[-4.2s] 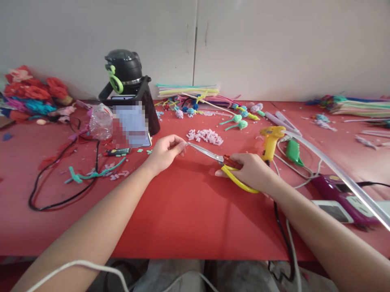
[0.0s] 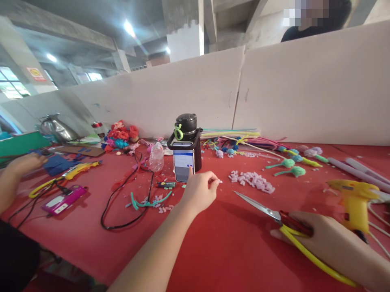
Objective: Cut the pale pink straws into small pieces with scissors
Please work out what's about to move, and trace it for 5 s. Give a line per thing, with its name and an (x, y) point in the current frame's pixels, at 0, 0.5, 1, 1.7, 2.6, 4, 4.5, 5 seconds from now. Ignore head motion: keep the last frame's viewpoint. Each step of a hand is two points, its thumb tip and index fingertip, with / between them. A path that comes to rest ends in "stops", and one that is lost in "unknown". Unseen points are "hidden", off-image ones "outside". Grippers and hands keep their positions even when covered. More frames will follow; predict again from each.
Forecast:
short pale pink straw piece: (220, 182) (222, 183) (230, 183) (239, 185) stops
left hand: (218, 181)/(220, 186) (220, 182)/(222, 188) (227, 182)/(228, 188) (240, 185)/(235, 188) (240, 185)/(235, 188) (242, 186)/(235, 188) stops

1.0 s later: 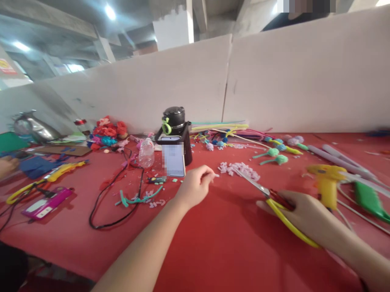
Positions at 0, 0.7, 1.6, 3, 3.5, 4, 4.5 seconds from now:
short pale pink straw piece: (216, 175) (225, 177) stops
left hand: (213, 175)/(215, 180) (226, 176)/(222, 180) stops
right hand: (260, 202)/(284, 214) (260, 211)/(293, 214) stops

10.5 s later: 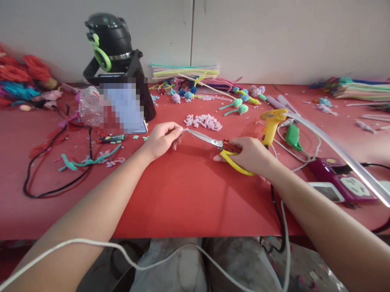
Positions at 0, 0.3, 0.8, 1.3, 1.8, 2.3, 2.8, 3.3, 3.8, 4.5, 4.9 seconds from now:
short pale pink straw piece: (185, 130) (185, 130) (185, 130) (184, 130) (184, 130) (185, 129) (184, 130) (185, 129) (185, 130) (184, 131) (175, 127)
left hand: (183, 129)/(180, 139) (183, 130)/(181, 139) (183, 129)/(180, 140) (184, 129)/(180, 139) (184, 129)/(180, 139) (184, 129)/(181, 138) (184, 129)/(181, 138) (183, 128)/(180, 139) (183, 128)/(180, 139) (183, 129)/(179, 139) (171, 126)/(171, 136)

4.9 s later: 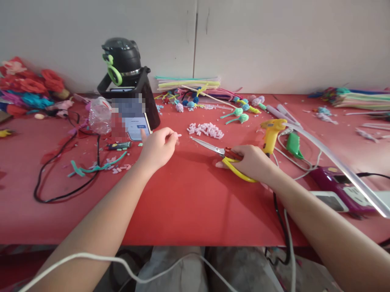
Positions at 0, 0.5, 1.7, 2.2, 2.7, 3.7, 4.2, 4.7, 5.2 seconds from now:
short pale pink straw piece: (179, 135) (175, 132) (167, 126) (167, 128) (171, 135) (165, 122) (168, 126) (167, 118) (169, 127)
left hand: (176, 134)/(176, 144) (172, 132)/(173, 142) (164, 126)/(166, 133) (163, 128)/(166, 136) (168, 133)/(169, 141) (162, 121)/(165, 129) (166, 126)/(168, 134) (163, 119)/(166, 128) (166, 127)/(170, 135)

